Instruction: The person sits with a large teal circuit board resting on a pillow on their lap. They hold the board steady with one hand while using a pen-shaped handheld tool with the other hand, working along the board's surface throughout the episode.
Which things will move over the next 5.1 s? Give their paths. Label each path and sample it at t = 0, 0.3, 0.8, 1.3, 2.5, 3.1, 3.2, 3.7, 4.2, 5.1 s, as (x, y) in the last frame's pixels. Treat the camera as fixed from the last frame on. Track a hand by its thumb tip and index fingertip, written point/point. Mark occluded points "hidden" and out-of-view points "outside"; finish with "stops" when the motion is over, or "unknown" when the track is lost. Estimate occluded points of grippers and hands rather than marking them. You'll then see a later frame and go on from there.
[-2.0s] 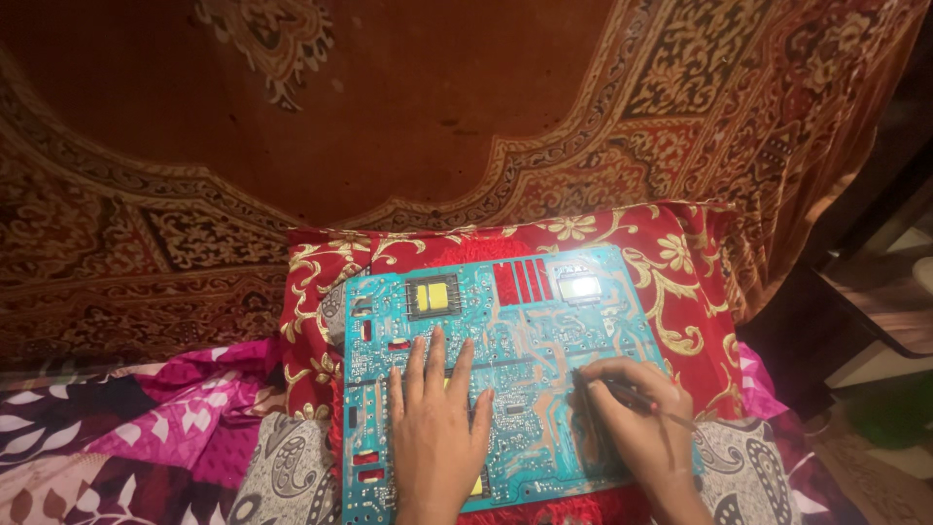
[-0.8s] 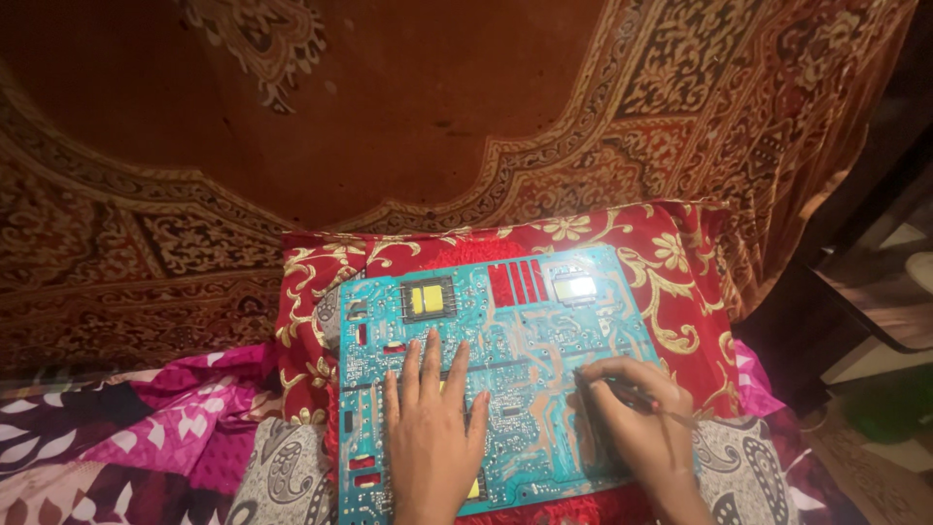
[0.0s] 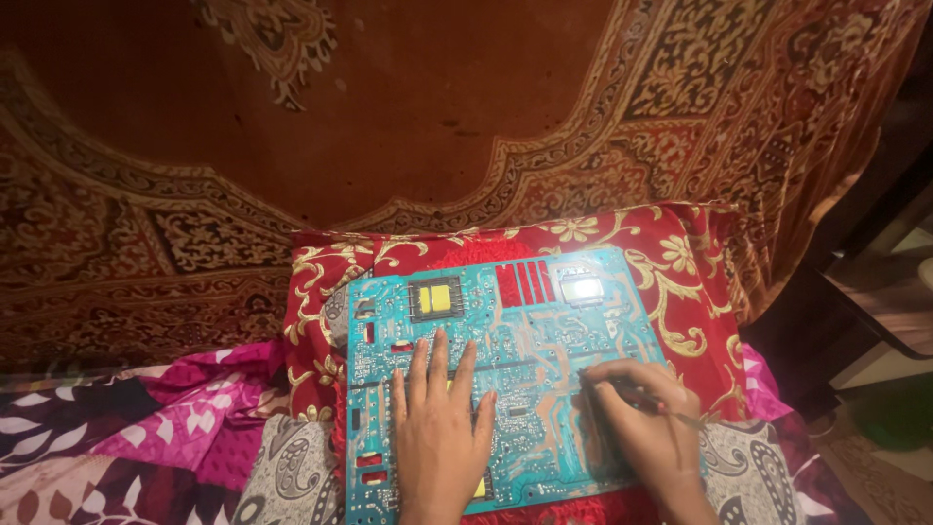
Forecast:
red and black pen-shaped tool: (646, 401) (636, 404) (641, 402) (737, 389) hidden hidden hidden hidden (633, 356) (624, 361)
left hand: (492, 395)/(467, 339) (490, 394)/(465, 337) (492, 392)/(467, 340) (487, 383)/(462, 331) (490, 365)/(470, 321) (490, 363)/(470, 317) (491, 362)/(471, 317) (488, 367)/(466, 318) (483, 356)/(463, 311) (484, 359)/(464, 311)
right hand: (598, 384)/(593, 375) (591, 387)/(587, 373) (598, 386)/(593, 371) (707, 361)/(703, 340) (757, 307)/(760, 291) (759, 306)/(764, 289) (766, 309)/(771, 291) (756, 309)/(758, 282) (603, 335)/(591, 314) (596, 351)/(590, 336)

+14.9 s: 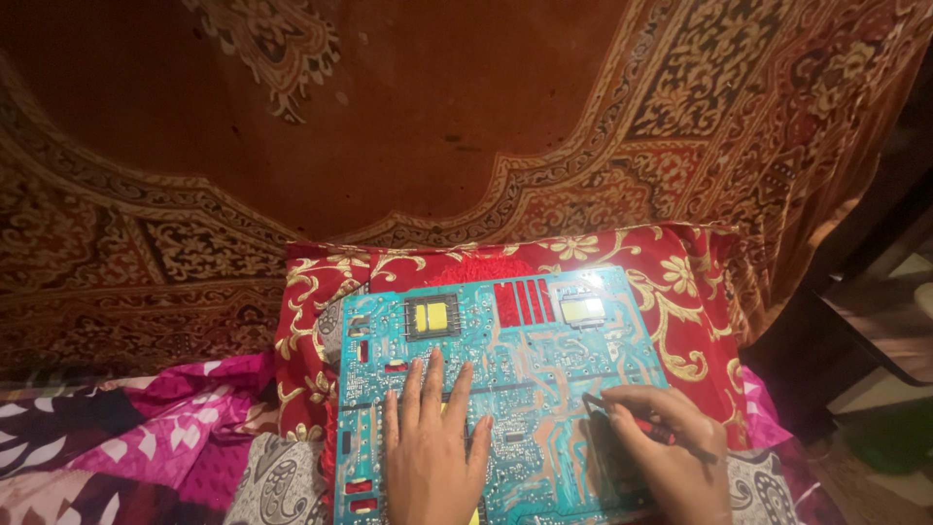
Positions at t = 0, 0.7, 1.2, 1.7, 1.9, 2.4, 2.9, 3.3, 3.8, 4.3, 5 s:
right hand: (616, 412)/(613, 392) (608, 417)/(605, 396) (609, 416)/(606, 394) (609, 418)/(603, 400) (606, 421)/(603, 400) (605, 424)/(602, 402) (609, 429)/(604, 411) (609, 429)/(606, 408) (608, 417)/(608, 401) stops

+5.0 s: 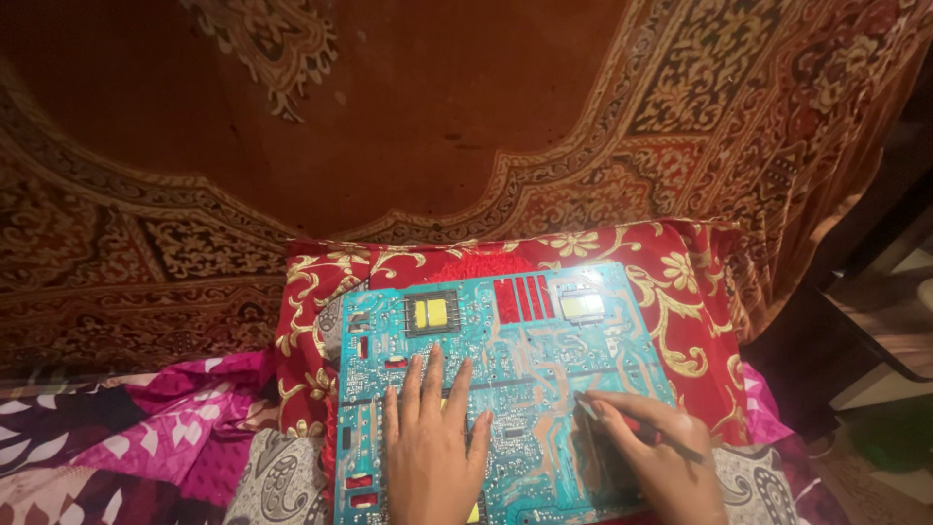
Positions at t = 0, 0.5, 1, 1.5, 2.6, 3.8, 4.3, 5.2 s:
red and black pen-shaped tool: (640, 429) (636, 426) (653, 430) (660, 430) (666, 423) (662, 429) (669, 420) (655, 429)
right hand: (601, 410)/(599, 395) (597, 408)/(592, 395) (611, 408)/(603, 393) (613, 405)/(606, 397) (624, 396)/(616, 379) (615, 410)/(611, 391) (626, 397)/(629, 380) (613, 417)/(612, 404)

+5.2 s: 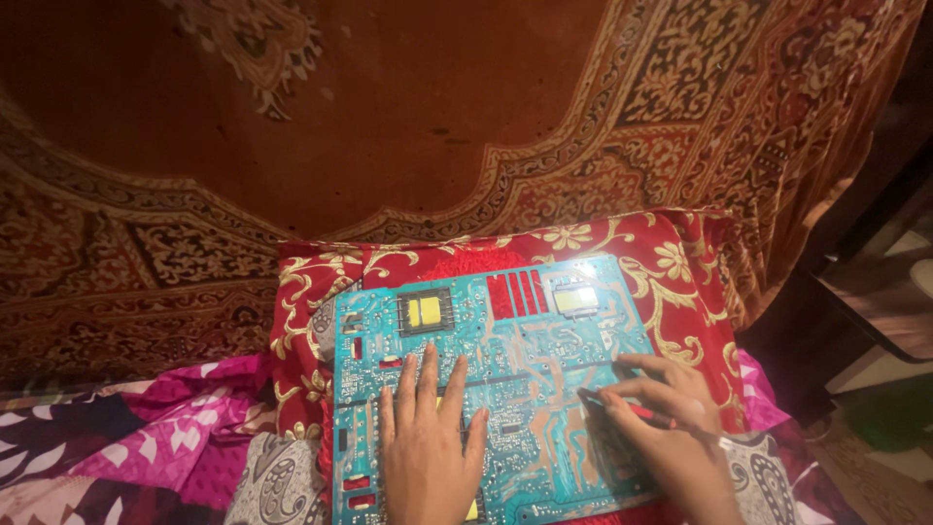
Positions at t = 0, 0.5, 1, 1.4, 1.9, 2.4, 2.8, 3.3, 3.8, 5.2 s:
red and black pen-shaped tool: (653, 419) (655, 420) (665, 431) (669, 431) (660, 424) (665, 423) (670, 434) (696, 452) (704, 455) (698, 450)
left hand: (482, 412)/(458, 351) (482, 412)/(458, 352) (486, 413)/(462, 354) (487, 415)/(462, 353) (487, 417)/(459, 362) (486, 417)/(460, 359) (489, 420)/(463, 363) (503, 437)/(472, 378) (502, 438)/(471, 380) (498, 425)/(468, 366)
right hand: (611, 408)/(610, 394) (611, 409)/(610, 394) (619, 416)/(617, 402) (619, 419)/(617, 403) (622, 420)/(616, 402) (625, 419)/(619, 398) (623, 424)/(621, 406) (648, 446)/(640, 425) (653, 447)/(646, 426) (647, 429)/(628, 411)

